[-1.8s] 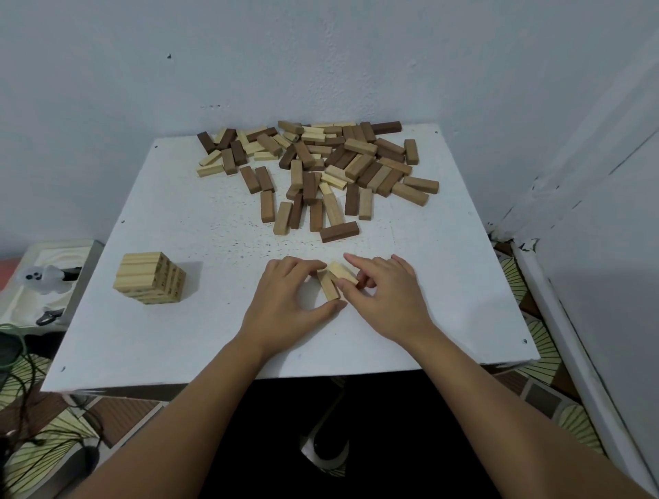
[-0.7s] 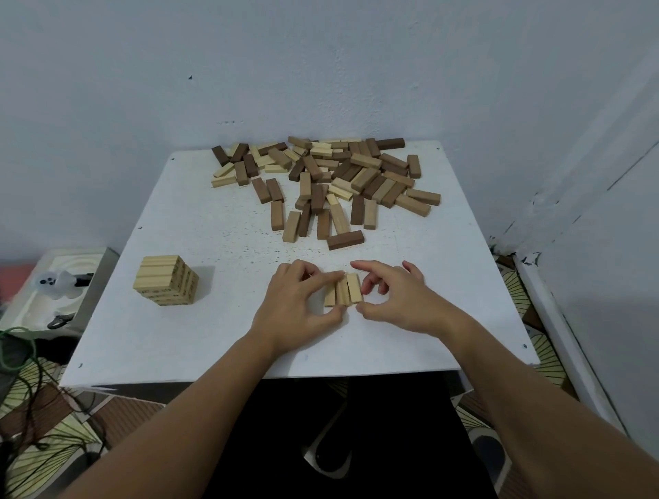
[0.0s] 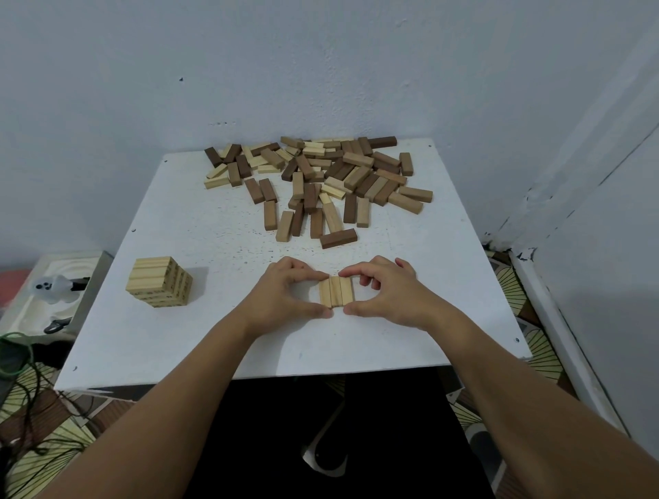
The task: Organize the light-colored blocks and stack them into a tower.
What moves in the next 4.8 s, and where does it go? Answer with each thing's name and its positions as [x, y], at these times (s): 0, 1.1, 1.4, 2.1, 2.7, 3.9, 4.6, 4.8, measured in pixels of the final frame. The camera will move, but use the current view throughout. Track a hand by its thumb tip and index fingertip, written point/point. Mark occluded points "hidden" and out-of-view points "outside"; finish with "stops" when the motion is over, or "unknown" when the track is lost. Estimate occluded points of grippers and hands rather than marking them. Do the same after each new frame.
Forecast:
row of three light wooden blocks: [336, 291] [231, 244] [151, 255] [145, 269] stops
left hand: [332, 311]/[327, 274] [225, 266]/[231, 224] [143, 278]/[148, 233] [133, 289]/[140, 249] [125, 295]/[136, 251] [128, 236]/[106, 190] [327, 206]/[324, 191] [328, 201]/[328, 193]
right hand: [341, 302]/[339, 271] [232, 264]/[234, 222] [148, 273]/[154, 235] [143, 285]/[149, 249] [135, 292]/[153, 250] [182, 246]/[198, 222] [342, 204]/[337, 193] [346, 202]/[340, 192]

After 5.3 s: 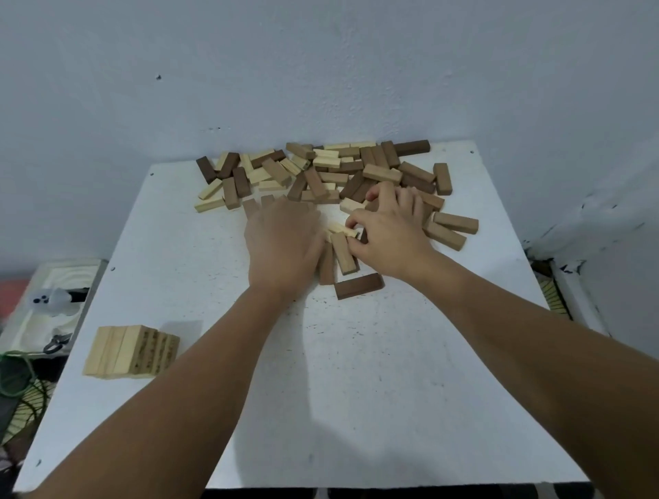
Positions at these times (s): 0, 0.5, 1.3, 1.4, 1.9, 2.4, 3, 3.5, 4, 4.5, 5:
light wooden block: [340, 229] [340, 229] [340, 229] [315, 222] [316, 220] [311, 212] [321, 332] [328, 344] [339, 342] [339, 341] [335, 336]
light wooden block: hidden hidden [331, 193] [326, 194] [323, 192] [349, 211] [360, 309] [359, 334] [359, 334] [352, 336] [349, 337]
light wooden block: hidden hidden hidden hidden [323, 187] [352, 203] [367, 317] [379, 320] [376, 330] [366, 338] [362, 343]
left hand: [318, 231]/[315, 216] [321, 234]/[316, 229] [310, 231]/[301, 227] [312, 233]/[301, 228] [309, 229]/[301, 226] [297, 218]/[295, 208] [325, 335]/[310, 338] [336, 361]/[325, 318] [340, 360]/[332, 320] [341, 361]/[327, 307] [332, 357]/[325, 300]
right hand: [349, 234]/[352, 225] [342, 197]/[335, 189] [333, 190]/[329, 187] [328, 191]/[327, 185] [329, 189]/[336, 187] [359, 211]/[360, 202] [374, 326]/[379, 320] [379, 329]/[397, 330] [370, 340]/[378, 315] [368, 354]/[363, 305] [360, 361]/[363, 309]

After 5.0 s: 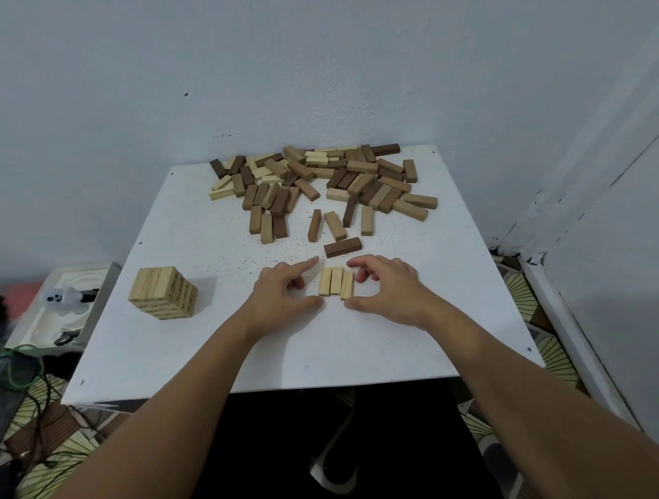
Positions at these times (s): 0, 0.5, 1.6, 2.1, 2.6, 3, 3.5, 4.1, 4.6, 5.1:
light wooden block: [325, 281] [328, 281] [328, 277] [328, 277] [328, 275] [254, 234] [136, 267] [148, 270] stops
light wooden block: [337, 281] [338, 281] [330, 286] [330, 286] [330, 285] [255, 245] [137, 277] [148, 279] stops
light wooden block: [347, 285] [348, 285] [332, 297] [331, 295] [331, 294] [261, 257] [147, 286] [156, 288] stops
left hand: [323, 295]/[317, 255] [351, 301]/[330, 267] [321, 308]/[311, 281] [324, 306]/[313, 268] [331, 302]/[322, 271] [246, 267]/[245, 228] [110, 298]/[134, 256] [132, 298]/[136, 261] [122, 302]/[139, 262] [119, 309]/[136, 267]
right hand: [345, 296]/[347, 260] [359, 299]/[345, 262] [347, 294]/[350, 290] [345, 292]/[342, 253] [342, 292]/[331, 264] [273, 265]/[263, 227] [147, 294]/[153, 256] [152, 295]/[156, 259] [159, 298]/[157, 260] [149, 302]/[154, 262]

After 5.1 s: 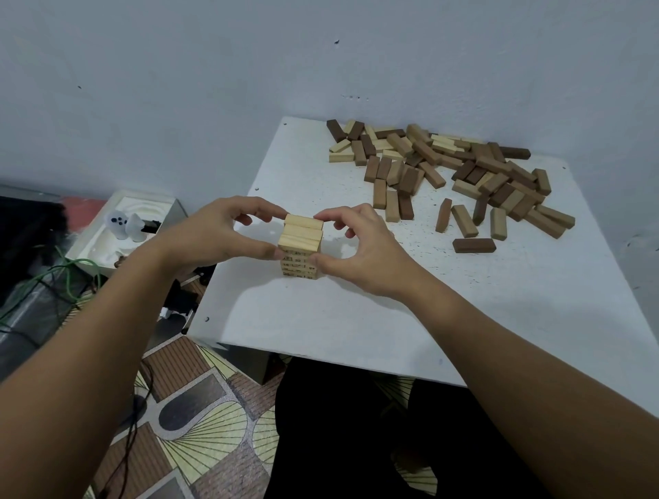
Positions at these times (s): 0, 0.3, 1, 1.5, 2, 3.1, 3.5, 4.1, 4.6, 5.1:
left hand: [281, 257]/[290, 216] [280, 254]/[288, 209] [282, 252]/[290, 212] [247, 171]/[275, 183] [254, 186]/[284, 190] [250, 189]/[289, 196] [244, 201]/[285, 202] [247, 199]/[286, 204] [241, 194]/[282, 196] [251, 201]/[288, 197]
right hand: [312, 257]/[313, 216] [310, 256]/[312, 214] [311, 257]/[322, 237] [331, 225]/[336, 204] [322, 214]/[313, 210] [320, 214]/[315, 211] [330, 246]/[337, 228] [320, 255]/[325, 231] [332, 223]/[333, 206] [318, 206]/[312, 200]

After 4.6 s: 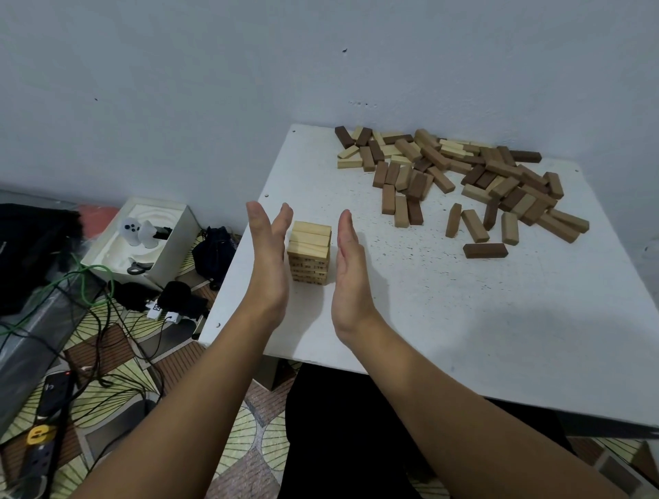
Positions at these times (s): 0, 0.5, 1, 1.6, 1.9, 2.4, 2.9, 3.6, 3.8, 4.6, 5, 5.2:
left hand: [252, 201]/[292, 203] [262, 209]/[297, 204] [259, 209]/[296, 205] [300, 271]/[309, 222] [299, 266]/[309, 228] [300, 271]/[308, 225] [273, 208]/[299, 210] [272, 217]/[304, 211] [268, 215]/[301, 208] [293, 265]/[309, 228] stops
right hand: [341, 229]/[342, 212] [328, 212]/[322, 206] [334, 227]/[336, 199] [316, 273]/[322, 220] [316, 267]/[319, 225] [311, 264]/[324, 211] [336, 241]/[341, 221] [324, 244]/[334, 221] [323, 243]/[338, 219] [322, 264]/[322, 220] [318, 259]/[318, 223] [319, 259]/[319, 224]

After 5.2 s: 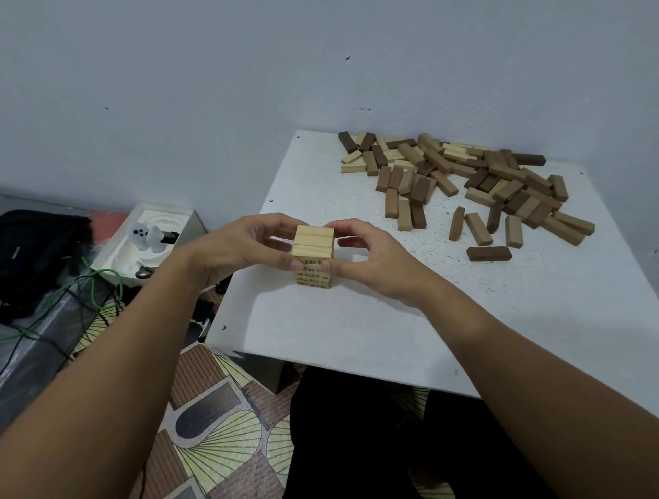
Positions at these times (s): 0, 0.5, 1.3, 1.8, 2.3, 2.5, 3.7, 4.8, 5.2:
left hand: [296, 266]/[311, 237] [268, 198]/[288, 203] [258, 209]/[311, 216] [267, 211]/[318, 219] [270, 212]/[319, 223] [267, 211]/[316, 219] [416, 158]/[408, 147] [363, 173]/[355, 163] [365, 168]/[358, 167]
right hand: [322, 263]/[322, 228] [367, 215]/[353, 202] [351, 235]/[335, 221] [327, 229]/[318, 230] [326, 230]/[318, 231] [327, 228]/[318, 228] [449, 192]/[452, 167] [412, 163]/[405, 161] [411, 155]/[411, 150]

